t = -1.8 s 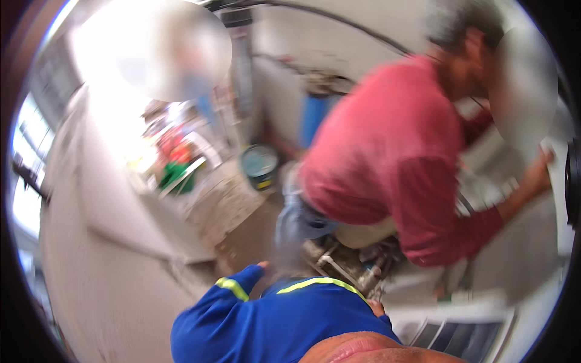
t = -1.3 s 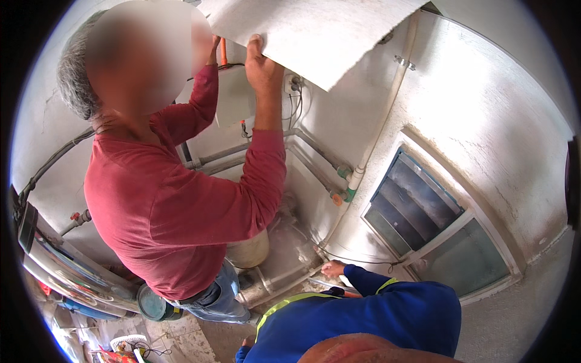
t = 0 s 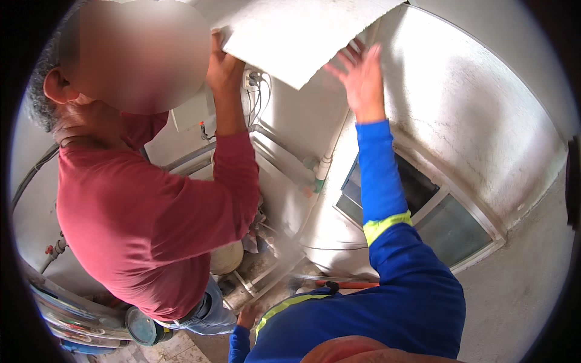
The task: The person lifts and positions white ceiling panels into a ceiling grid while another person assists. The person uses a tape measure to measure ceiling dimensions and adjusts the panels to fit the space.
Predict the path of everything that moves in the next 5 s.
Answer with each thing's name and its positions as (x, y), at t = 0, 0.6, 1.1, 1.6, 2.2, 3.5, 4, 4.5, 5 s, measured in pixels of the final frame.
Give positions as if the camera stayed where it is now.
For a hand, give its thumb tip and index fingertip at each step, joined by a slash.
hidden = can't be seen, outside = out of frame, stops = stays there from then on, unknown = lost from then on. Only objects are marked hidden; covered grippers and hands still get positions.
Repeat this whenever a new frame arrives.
white ceiling panel: (295, 32) (272, 58) (265, 76) (270, 69) (281, 77) (247, 37) (272, 18) outside outside
left hand: (256, 307)/(256, 304) (299, 242)/(290, 221) (196, 173)/(187, 121) (182, 108)/(189, 88) (196, 91)/(189, 84) (164, 17)/(161, 13) (196, 25)/(163, 28) outside/(199, 3) outside
right hand: (376, 50)/(355, 39) (363, 10)/(351, 1) (366, 45)/(363, 40) (359, 43)/(349, 36) (310, 126)/(331, 117) (316, 67)/(310, 70) (347, 35)/(341, 37) (359, 3)/(354, 2) outside

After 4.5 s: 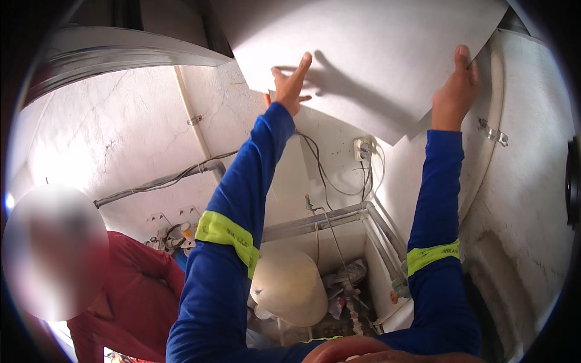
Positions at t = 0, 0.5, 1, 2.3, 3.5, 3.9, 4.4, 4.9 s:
white ceiling panel: (363, 50) (349, 36) (343, 32) (324, 22) (313, 15) (305, 18) (293, 20) (318, 28)
left hand: (312, 56)/(273, 70) outside/(249, 1) outside outside outside/(210, 4) outside/(211, 13) (269, 10)/(226, 35) (272, 2)/(241, 29)
right hand: (463, 47)/(456, 45) outside outside (408, 10)/(429, 19) outside/(423, 6) outside (426, 3)/(409, 4) (442, 0)/outside

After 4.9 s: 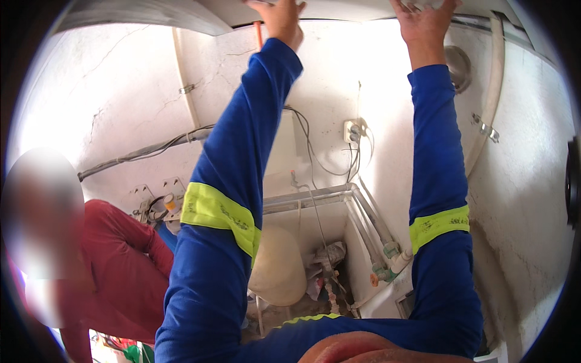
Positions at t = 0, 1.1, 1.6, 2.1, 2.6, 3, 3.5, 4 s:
white ceiling panel: (327, 7) outside (260, 12) (228, 18) (230, 16) outside stops
right hand: (453, 2)/outside outside (399, 10)/(392, 9) outside/(399, 1) (425, 4)/(389, 1) outside outside outside

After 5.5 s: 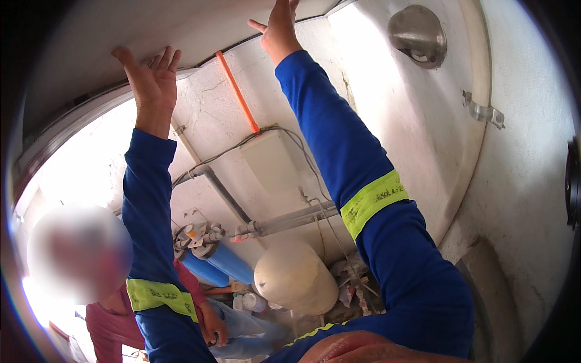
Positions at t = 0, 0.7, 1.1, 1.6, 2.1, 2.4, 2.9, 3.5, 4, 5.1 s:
white ceiling panel: (186, 25) (222, 26) (235, 5) (229, 19) (212, 26) (216, 26) (163, 50) (143, 50) (146, 57) (258, 5)
left hand: (117, 52)/(139, 50) (152, 29)/(160, 34) (142, 41)/(165, 32) (147, 51)/(171, 39) (145, 51)/(165, 39) (153, 46)/(168, 39) (153, 96)/(139, 75) unknown
right hand: outside outside/(298, 3) outside outside outside outside outside outside/(264, 1) (232, 1)/(273, 3) outside

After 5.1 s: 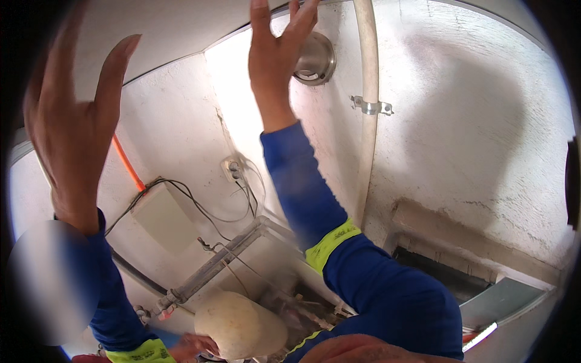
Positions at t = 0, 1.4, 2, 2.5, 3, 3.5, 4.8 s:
white ceiling panel: (177, 25) (166, 55) (176, 51) (119, 76) (112, 83) (42, 94) (73, 71)
left hand: (107, 62)/(92, 22) (71, 28)/(56, 61) unknown
right hand: (250, 1)/outside outside outside outside/(248, 1) (240, 10)/(229, 16) (207, 27)/(186, 38) (149, 48)/(176, 26)

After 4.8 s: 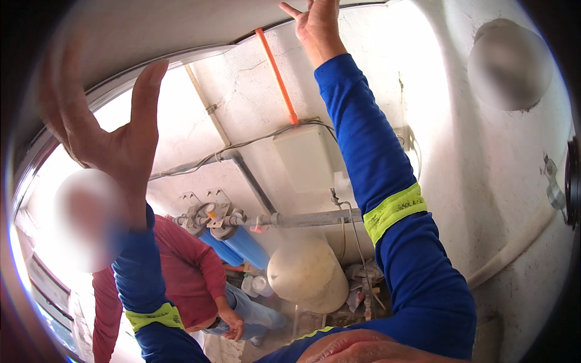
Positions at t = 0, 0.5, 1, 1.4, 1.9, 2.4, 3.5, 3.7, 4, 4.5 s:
white ceiling panel: (186, 22) (200, 26) (181, 42) (177, 24) (160, 24) (158, 22) (178, 10) (181, 13) (183, 11) outside

